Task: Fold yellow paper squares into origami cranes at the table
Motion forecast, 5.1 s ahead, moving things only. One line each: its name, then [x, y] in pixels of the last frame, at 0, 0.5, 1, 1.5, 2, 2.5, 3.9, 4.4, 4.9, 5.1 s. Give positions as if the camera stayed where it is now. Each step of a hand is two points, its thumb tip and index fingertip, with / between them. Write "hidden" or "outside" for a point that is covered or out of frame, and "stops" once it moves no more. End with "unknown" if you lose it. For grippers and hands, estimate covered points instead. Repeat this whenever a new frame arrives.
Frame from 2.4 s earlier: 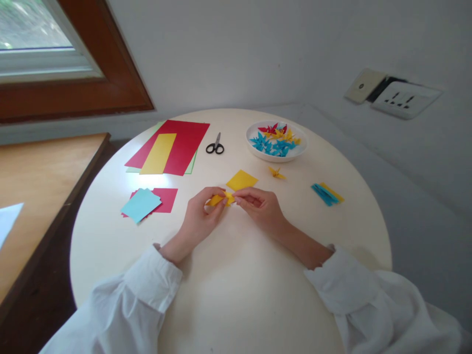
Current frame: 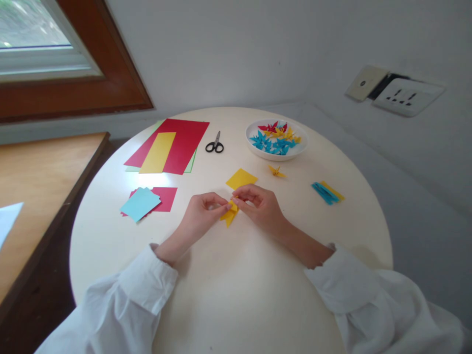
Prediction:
left hand: [233, 205]/[229, 210] [235, 205]/[228, 206] [237, 206]/[229, 208] [237, 208]/[227, 209] [237, 207]/[227, 209] [238, 208]/[227, 209] [236, 207]/[225, 208] [234, 212]/[226, 210] [233, 207]/[228, 200] [233, 203]/[231, 198]
right hand: [233, 201]/[232, 197] [233, 201]/[232, 196] [233, 201]/[233, 196] [234, 201]/[234, 196] [233, 201]/[234, 197] [235, 198]/[234, 195] [233, 204]/[229, 191] [235, 200]/[229, 189] [237, 196]/[233, 186] [241, 193]/[237, 185]

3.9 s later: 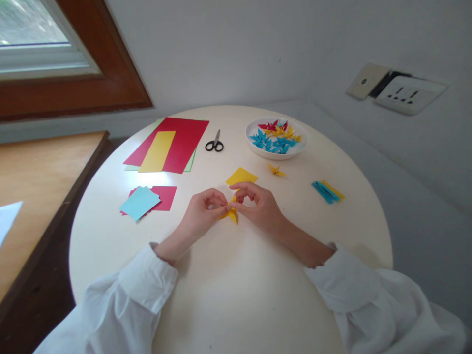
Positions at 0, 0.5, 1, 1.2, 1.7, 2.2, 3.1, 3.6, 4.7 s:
partly folded yellow origami paper: [232, 211] [233, 212] [232, 207] [231, 205] [229, 205] [229, 201] [234, 203] [235, 202] [233, 199]
left hand: [236, 205]/[225, 207] [234, 211]/[226, 209] [233, 206]/[228, 199] [233, 202]/[231, 197] [231, 197]/[226, 204] [228, 195]/[225, 198] [229, 203]/[230, 202] [232, 203]/[231, 201] [230, 199]/[226, 195]
right hand: [233, 203]/[229, 190] [235, 199]/[229, 188] [237, 195]/[233, 185] [241, 191]/[237, 184] [238, 192]/[233, 185] [238, 199]/[234, 190] [235, 207]/[231, 188] [241, 204]/[236, 199] [236, 200]/[234, 195]

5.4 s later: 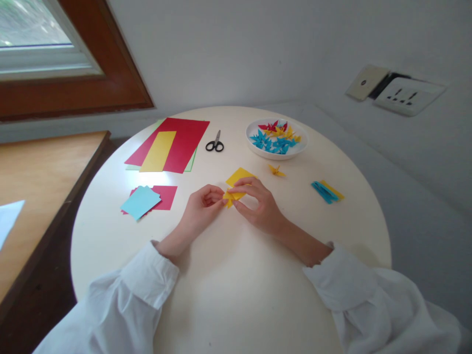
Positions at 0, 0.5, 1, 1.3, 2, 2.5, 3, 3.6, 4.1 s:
right hand: [235, 200]/[228, 193] [236, 198]/[228, 193] [235, 199]/[226, 197] [236, 198]/[226, 198] [237, 198]/[225, 197] [237, 199]/[224, 199] [240, 201]/[225, 206] [234, 199]/[232, 199] [233, 201]/[232, 202]

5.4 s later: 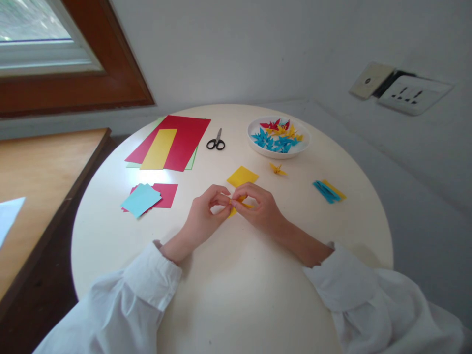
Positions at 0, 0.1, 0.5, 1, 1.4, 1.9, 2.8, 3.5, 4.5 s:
partly folded yellow origami paper: [235, 205] [235, 205] [235, 203] [234, 203] [232, 201] [232, 202] [232, 201] [234, 196] [235, 195]
left hand: [231, 206]/[229, 199] [232, 206]/[229, 198] [231, 203]/[226, 196] [233, 201]/[226, 196] [231, 201]/[226, 195] [235, 198]/[231, 203] [230, 197]/[226, 201] [227, 197]/[223, 203] [226, 196]/[225, 203]
right hand: [234, 200]/[234, 203] [234, 200]/[234, 203] [234, 198]/[235, 201] [233, 200]/[234, 202] [233, 200]/[233, 202] [232, 201]/[235, 200] [232, 202]/[230, 191] [235, 198]/[235, 177] [236, 196]/[239, 178]

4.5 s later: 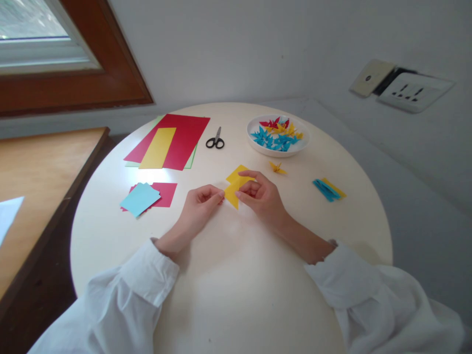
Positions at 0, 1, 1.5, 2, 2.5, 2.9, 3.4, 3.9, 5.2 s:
left hand: [225, 193]/[224, 201] [232, 197]/[227, 202] [233, 199]/[229, 206] [227, 194]/[226, 199] [227, 194]/[227, 195] [225, 193]/[225, 195] [226, 191]/[222, 186] [229, 190]/[231, 191] [229, 188]/[232, 191]
right hand: [235, 194]/[238, 176] [234, 198]/[234, 180] [233, 198]/[234, 180] [237, 194]/[238, 178] [231, 202]/[233, 206] [231, 204]/[234, 207] [233, 200]/[239, 208] [237, 200]/[237, 176] [243, 190]/[242, 190]

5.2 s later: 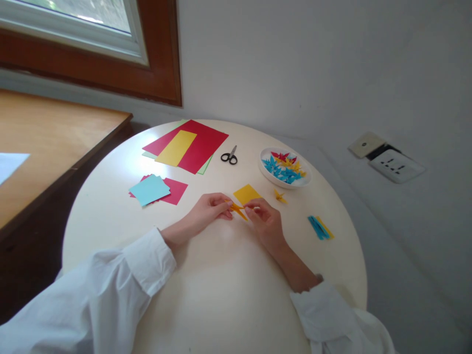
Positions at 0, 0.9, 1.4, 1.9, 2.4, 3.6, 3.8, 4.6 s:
partly folded yellow origami paper: [237, 209] [241, 213] [244, 211] stops
left hand: [234, 203]/[234, 206] [238, 214]/[237, 212] [238, 214]/[241, 213] [237, 212]/[239, 212] [235, 211]/[235, 212] [235, 213]/[233, 212] [235, 213]/[234, 212] [239, 212]/[232, 209]

